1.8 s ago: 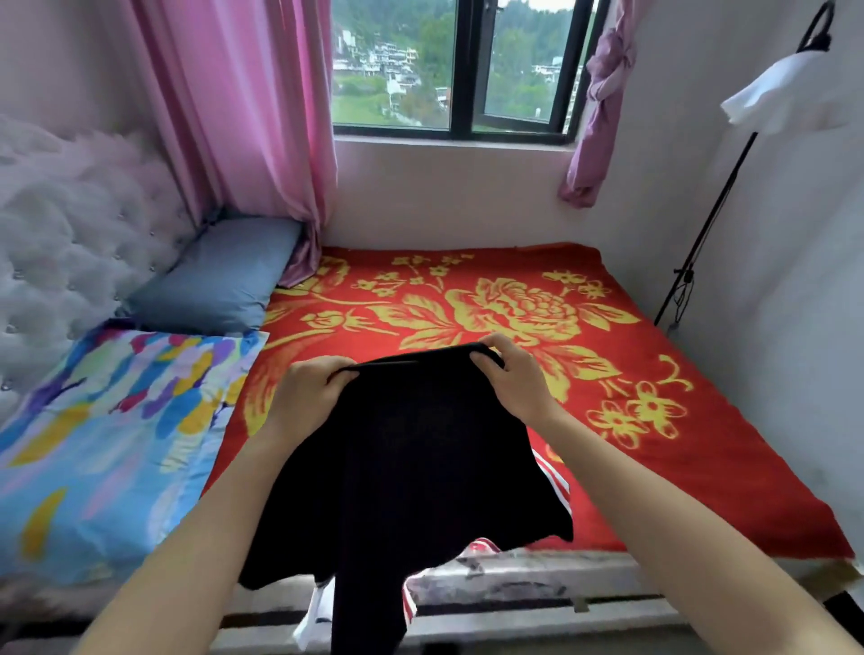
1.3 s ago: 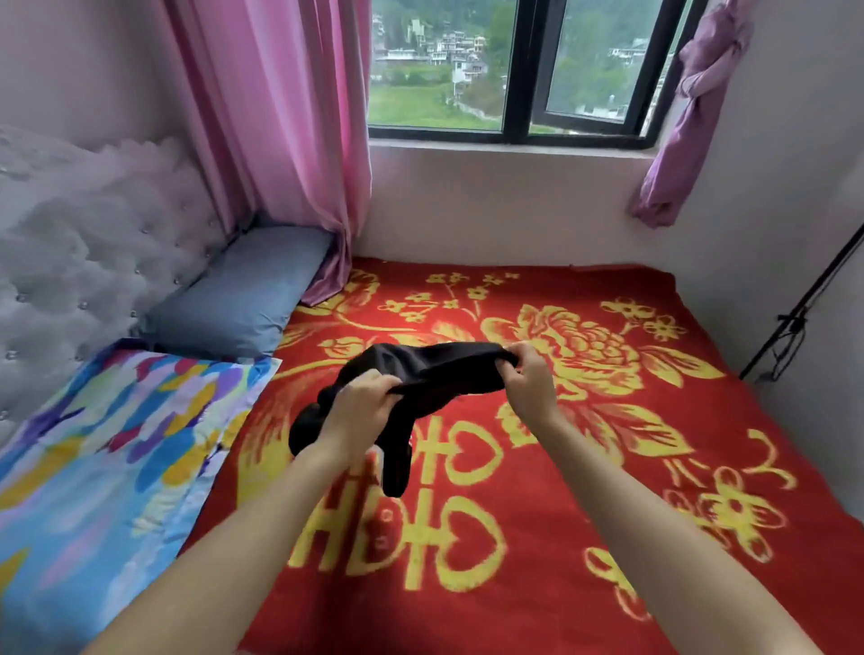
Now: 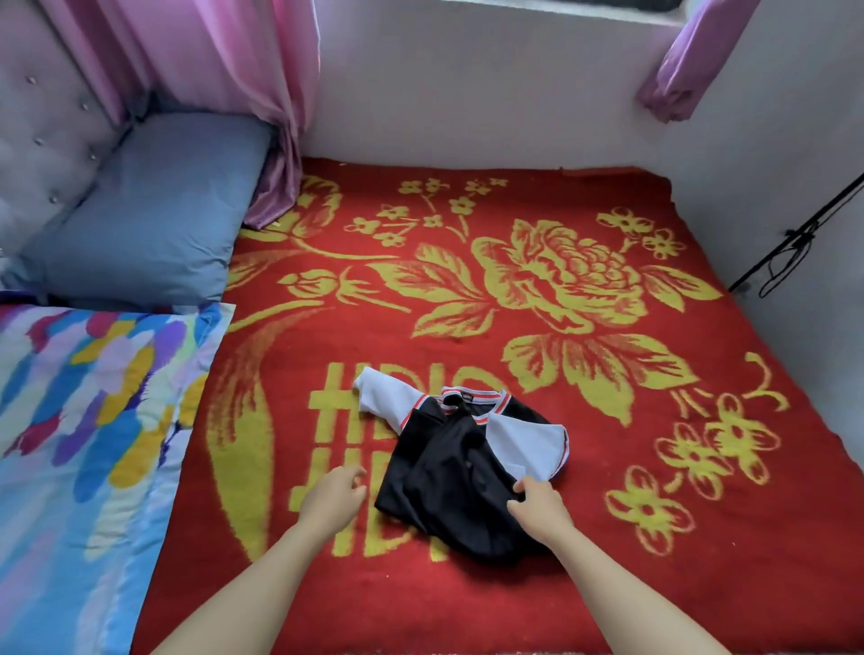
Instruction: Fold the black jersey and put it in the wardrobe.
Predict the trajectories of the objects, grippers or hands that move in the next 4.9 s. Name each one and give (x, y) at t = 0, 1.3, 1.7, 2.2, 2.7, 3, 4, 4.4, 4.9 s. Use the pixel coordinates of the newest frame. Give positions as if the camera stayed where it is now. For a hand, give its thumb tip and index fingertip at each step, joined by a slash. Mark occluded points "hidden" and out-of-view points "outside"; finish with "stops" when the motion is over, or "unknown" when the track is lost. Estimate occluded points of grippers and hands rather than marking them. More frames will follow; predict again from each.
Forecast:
black number 23 jersey with white sleeves: (462, 466) (458, 500) (459, 507) (455, 498) (454, 411) (451, 429) (451, 435) (455, 452) (458, 482)
left hand: (361, 479)/(366, 469) (368, 529)/(358, 528) (378, 509)/(359, 483) (418, 415)/(407, 389) (364, 337)/(345, 329) (389, 421)/(362, 392) (321, 551)/(339, 520) (324, 560)/(345, 546) outside
right hand: (513, 501)/(517, 487) (516, 597)/(505, 579) (521, 469)/(515, 459) (536, 433)/(546, 419) (575, 338)/(592, 326) (513, 414)/(520, 393) (510, 582)/(513, 582) (582, 632)/(548, 591) (551, 648)/(559, 624)

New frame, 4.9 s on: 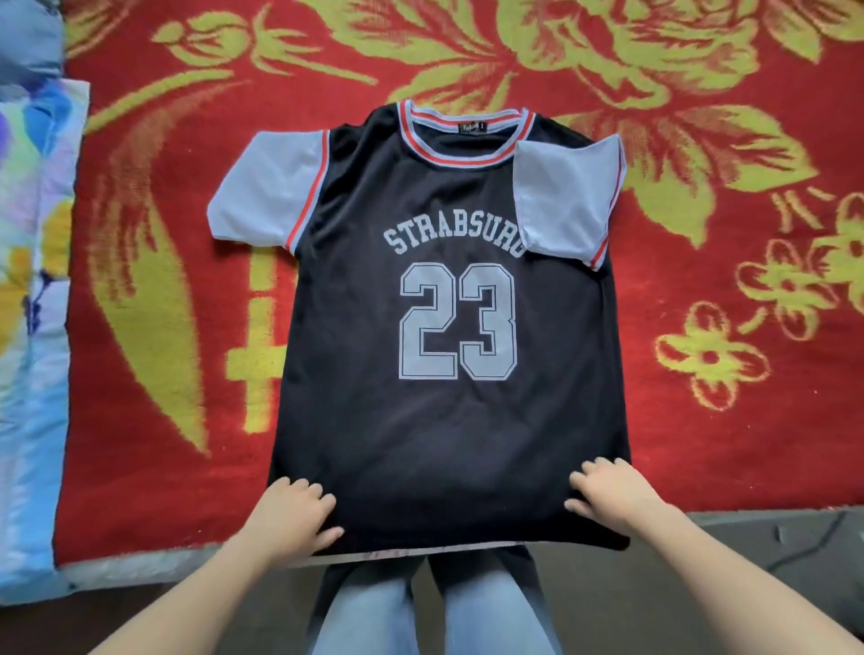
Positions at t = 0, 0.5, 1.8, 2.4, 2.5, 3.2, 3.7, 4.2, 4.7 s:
black number 23 jersey with white sleeves: (455, 331) (455, 336) (468, 299) (455, 317) (456, 314) (452, 303) (457, 323) (456, 305) (459, 309)
left hand: (316, 571)/(299, 544) (355, 390)/(361, 340) (433, 299)/(439, 262) (401, 264)/(398, 249) (343, 245)/(331, 226) (232, 205)/(229, 208) (373, 304)/(382, 238) (369, 195)/(346, 148) (379, 210)/(367, 175)
right hand: (569, 514)/(580, 488) (564, 319)/(550, 283) (613, 192)/(610, 198) (511, 243)/(524, 240) (490, 240)/(506, 236) (478, 264)/(491, 233) (478, 264)/(490, 233) (508, 191)/(521, 179) (435, 232)/(424, 252)

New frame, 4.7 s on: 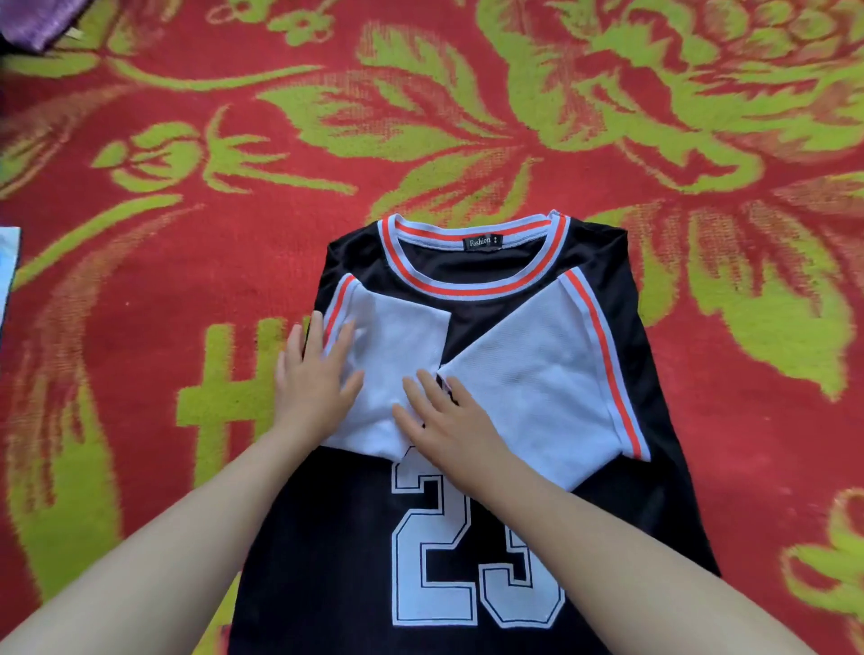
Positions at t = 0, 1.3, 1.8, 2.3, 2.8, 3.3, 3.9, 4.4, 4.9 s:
black number 23 jersey with white sleeves: (473, 500) (470, 471) (472, 465) (476, 541) (472, 588) (472, 598) (468, 562) (474, 533) (470, 596)
left hand: (358, 365)/(343, 317) (336, 265)/(310, 233) (326, 250)/(322, 243) (271, 329)/(276, 328) (306, 605)/(328, 524) (327, 527)/(341, 482) (309, 421)/(312, 374) (273, 372)/(268, 349) (220, 639)/(266, 577)
right hand: (432, 406)/(422, 418) (593, 263)/(611, 242) (606, 251)/(614, 253) (698, 349)/(718, 337) outside/(625, 576) (620, 519)/(610, 475) (644, 415)/(635, 376) (704, 364)/(684, 350) outside/(711, 629)

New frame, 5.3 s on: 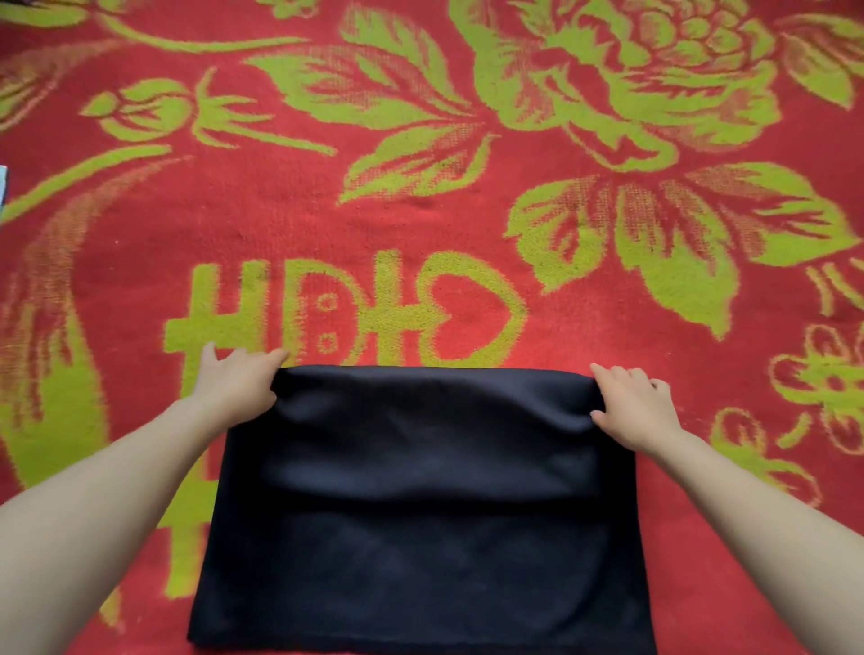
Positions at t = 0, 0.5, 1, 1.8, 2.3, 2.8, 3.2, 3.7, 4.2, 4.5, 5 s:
black number 23 jersey with white sleeves: (429, 506) (432, 463) (428, 510) (431, 497) (344, 559) (300, 517) (295, 522) (320, 497) (324, 492) (328, 485) (294, 534)
left hand: (263, 381)/(281, 349) (218, 369)/(206, 371) (237, 562)/(237, 542) (333, 621)/(340, 550) (383, 629)/(391, 552) outside/(300, 618) (245, 543)/(247, 486) (221, 431)/(223, 404) (295, 500)/(286, 442) (289, 594)/(308, 516) (199, 573)/(233, 523)
right hand: (589, 400)/(594, 357) (652, 397)/(658, 391) (605, 597)/(627, 599) (609, 560)/(617, 548) (456, 519)/(459, 507) outside/(339, 592) (357, 505)/(354, 448) (399, 435)/(415, 406) (359, 555)/(364, 501) (386, 547)/(355, 506) (421, 602)/(325, 553)

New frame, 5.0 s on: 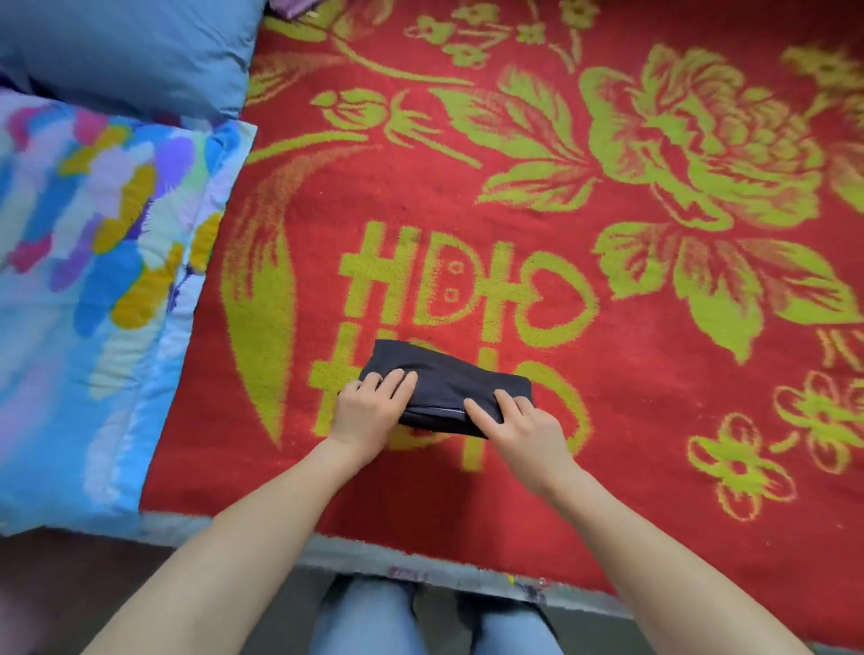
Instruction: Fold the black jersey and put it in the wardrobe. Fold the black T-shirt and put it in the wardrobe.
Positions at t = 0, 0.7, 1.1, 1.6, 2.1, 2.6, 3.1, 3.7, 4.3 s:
black number 23 jersey with white sleeves: (445, 388) outside hidden hidden outside outside outside stops
right hand: (520, 445)/(472, 396) outside unknown

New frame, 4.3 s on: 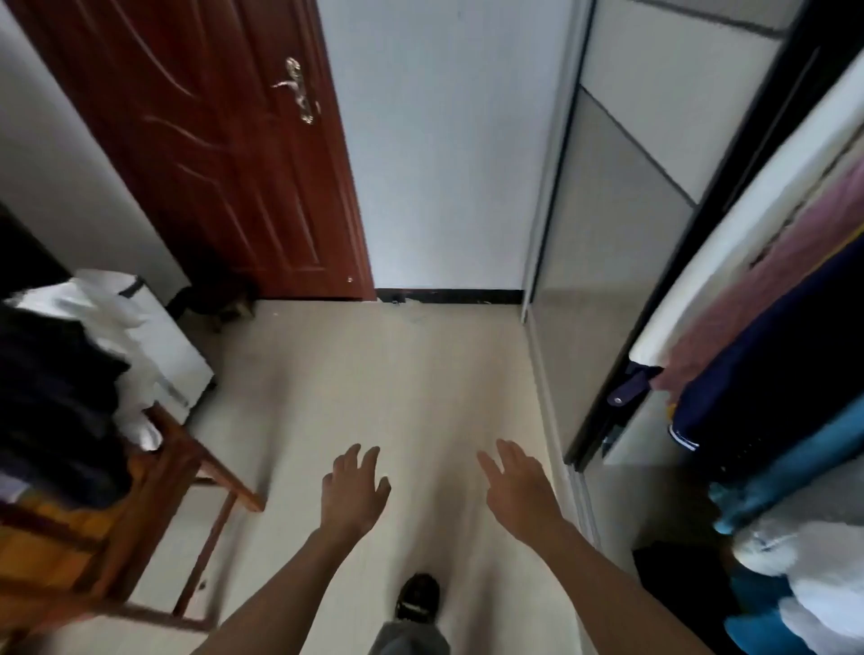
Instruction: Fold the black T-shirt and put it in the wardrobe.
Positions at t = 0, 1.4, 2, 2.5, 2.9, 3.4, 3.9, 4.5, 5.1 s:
plain black T-shirt: (57, 402) (57, 402) (45, 416) outside outside outside hidden hidden hidden
left hand: (385, 469)/(374, 437) outside outside outside outside unknown
right hand: (504, 542)/(488, 489) outside outside outside outside outside unknown

